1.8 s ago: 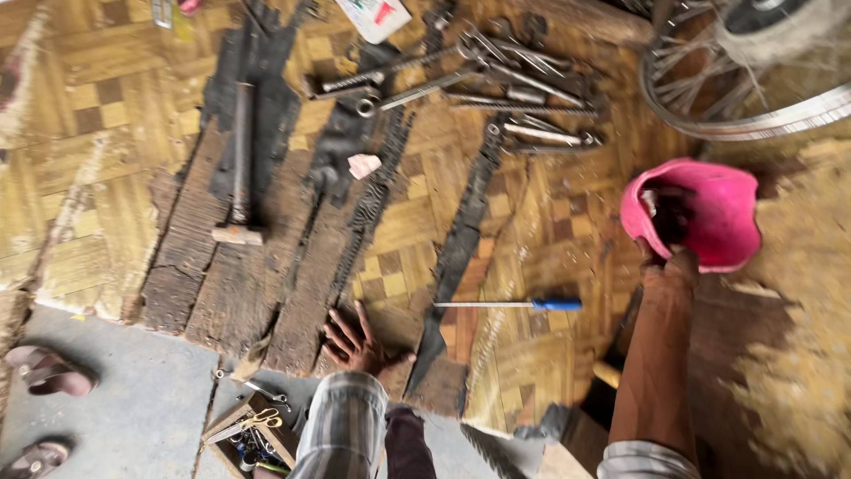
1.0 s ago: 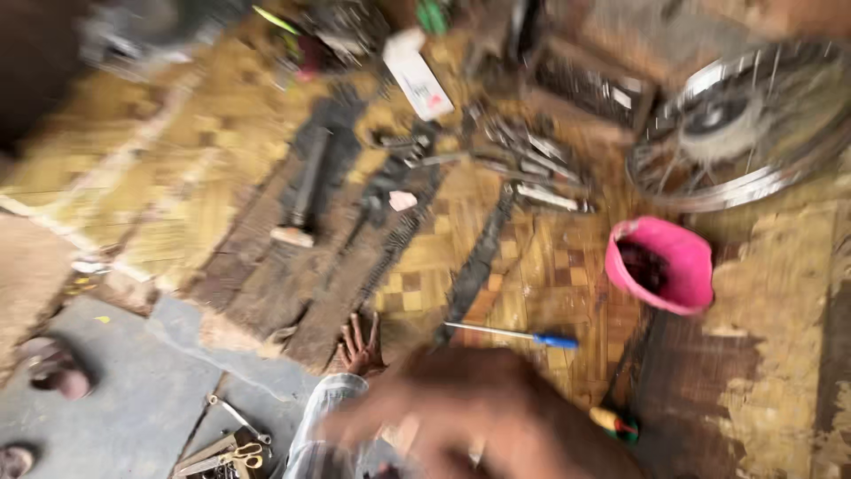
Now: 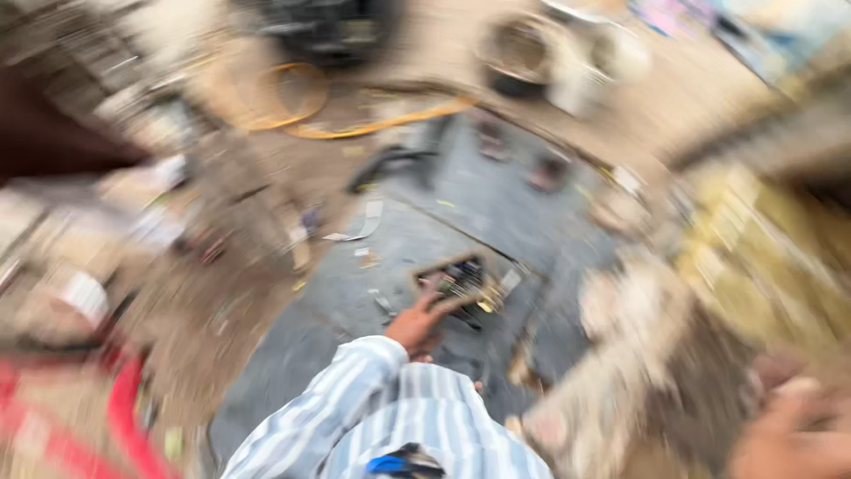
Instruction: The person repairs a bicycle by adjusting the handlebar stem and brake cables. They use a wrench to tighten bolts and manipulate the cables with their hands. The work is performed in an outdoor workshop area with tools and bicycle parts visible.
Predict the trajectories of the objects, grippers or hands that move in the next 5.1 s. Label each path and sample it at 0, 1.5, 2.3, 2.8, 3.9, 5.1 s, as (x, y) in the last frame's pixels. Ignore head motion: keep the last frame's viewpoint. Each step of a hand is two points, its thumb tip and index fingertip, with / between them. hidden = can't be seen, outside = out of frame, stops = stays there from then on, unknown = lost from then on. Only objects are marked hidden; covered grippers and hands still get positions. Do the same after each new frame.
curved chrome brake lever rod: (359, 236) (359, 236) (359, 236) (359, 236) (354, 230) (326, 260)
left hand: (438, 338)/(452, 307) (229, 258)/(201, 245) (282, 181)/(280, 167) (338, 180)/(323, 182) (324, 241)/(324, 253) (320, 229)/(313, 239)
right hand: (533, 367)/(528, 365) (387, 252)/(383, 250) (458, 245)/(469, 244) (421, 156)/(426, 151) (350, 231)/(351, 228) (349, 229)/(357, 229)

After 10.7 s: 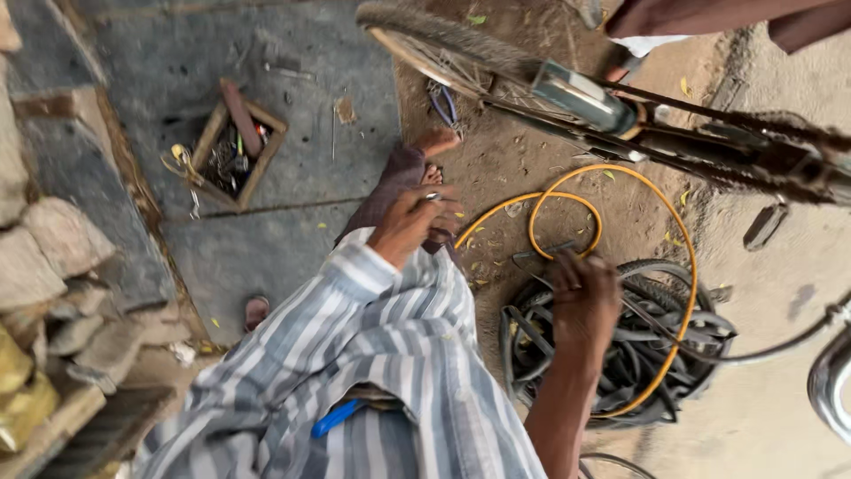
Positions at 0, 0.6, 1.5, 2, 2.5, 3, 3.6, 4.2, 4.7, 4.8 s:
curved chrome brake lever rod: (725, 359) (725, 359) (725, 359) (725, 359) (725, 359) (725, 359) (725, 359) (725, 359) (767, 332) (761, 331)
small chrome eye bolt: (432, 197) (327, 227) (318, 222) (326, 222) (331, 225) (334, 225) (385, 178) (665, 245) outside outside
left hand: (441, 201)/(455, 191) (324, 221)/(330, 225) (312, 209)/(312, 216) (322, 214)/(322, 219) (328, 214)/(329, 221) (332, 218)/(332, 223) (369, 178)/(379, 173) (666, 227)/(660, 218) outside outside
right hand: (600, 267)/(598, 253) (396, 157)/(404, 149) (369, 160)/(372, 163) (374, 102)/(376, 98) (365, 123)/(369, 119) (370, 138)/(374, 140) (429, 194)/(427, 197) (614, 260)/(594, 248) (770, 381)/(747, 352) (772, 376)/(755, 357)

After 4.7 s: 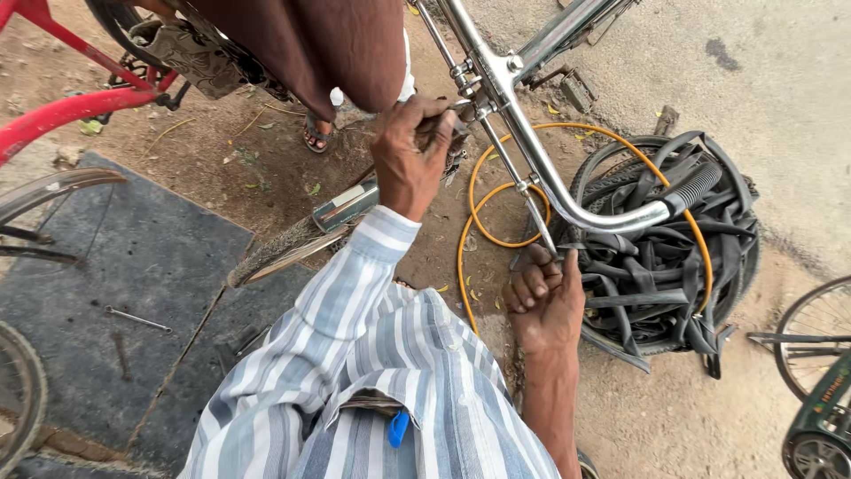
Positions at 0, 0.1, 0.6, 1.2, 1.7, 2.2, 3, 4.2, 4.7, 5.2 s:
small chrome eye bolt: (459, 105) (462, 103) (483, 110) stops
small metal nut: hidden hidden hidden hidden hidden hidden (472, 253) hidden (478, 220) (461, 221)
left hand: (450, 114)/(446, 110) (456, 112)/(451, 109) (469, 111)/(464, 103) (467, 116)/(471, 98) (457, 116)/(472, 99) (444, 128)/(457, 108) (443, 230)/(440, 216) (457, 117)/(468, 88) (437, 207)/(439, 190) (447, 226)/(450, 196)
right hand: (573, 251)/(536, 255) (576, 243)/(549, 249) (596, 233)/(577, 237) (619, 232)/(597, 236) (601, 229)/(576, 241) (596, 243)/(538, 235) (541, 243)/(479, 213) (514, 244)/(508, 223) (485, 226)/(465, 197) (463, 227)/(451, 188)

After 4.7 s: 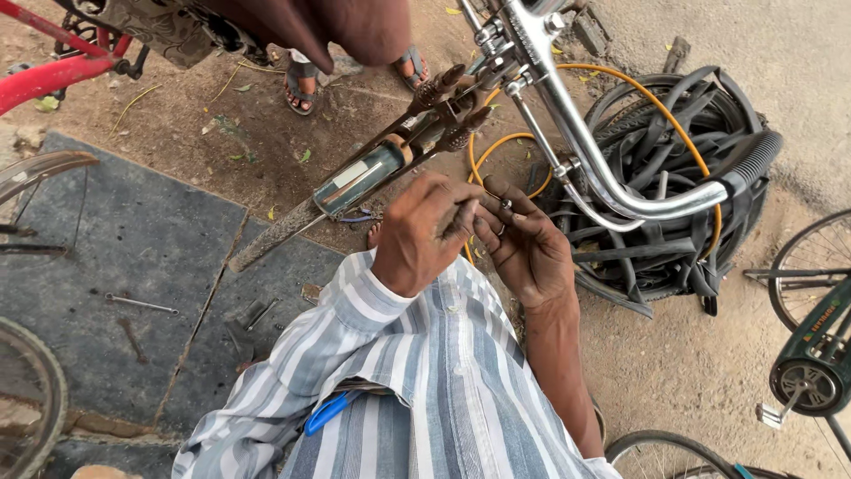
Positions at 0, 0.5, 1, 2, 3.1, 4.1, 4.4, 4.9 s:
small metal nut: (507, 205) (491, 211) (458, 133) hidden hidden hidden hidden hidden
left hand: (470, 204)/(474, 186) (480, 223)/(486, 191) (459, 136)/(448, 136) (495, 88)/(498, 66) (491, 99)/(476, 72) (496, 98)/(477, 73) (498, 102)/(478, 75) (490, 99)/(473, 63)
right hand: (520, 217)/(494, 183) (498, 223)/(479, 175) (515, 197)/(496, 170) (500, 212)/(490, 190) (522, 112)/(517, 71) (520, 115)/(504, 79) (526, 109)/(513, 74) (527, 108)/(506, 71)

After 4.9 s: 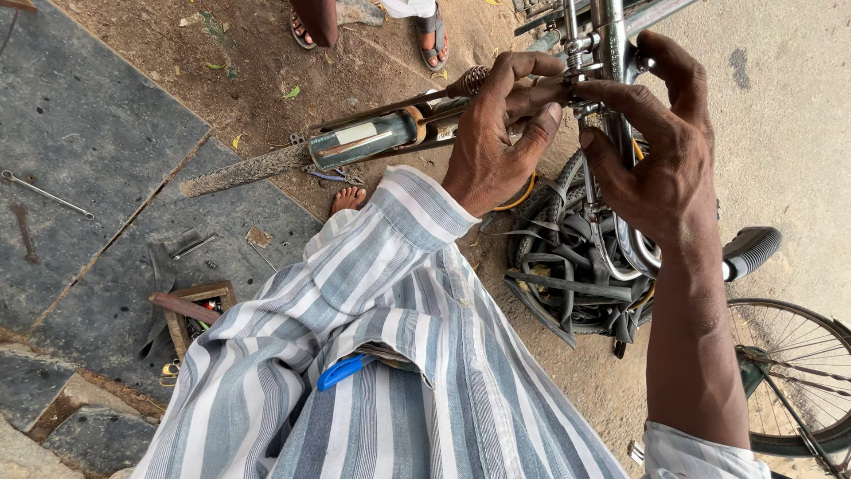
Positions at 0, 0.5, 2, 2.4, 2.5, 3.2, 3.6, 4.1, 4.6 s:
left hand: (555, 113)/(552, 69) (558, 120)/(556, 69) (564, 116)/(562, 65) (551, 108)/(543, 60) (550, 107)/(543, 60) (543, 106)/(534, 68) (542, 102)/(536, 67) (547, 104)/(538, 64) (558, 102)/(547, 66)
right hand: (589, 135)/(588, 91) (597, 131)/(594, 87) (606, 122)/(583, 93) (610, 123)/(592, 92) (609, 123)/(590, 95) (619, 126)/(591, 95) stops

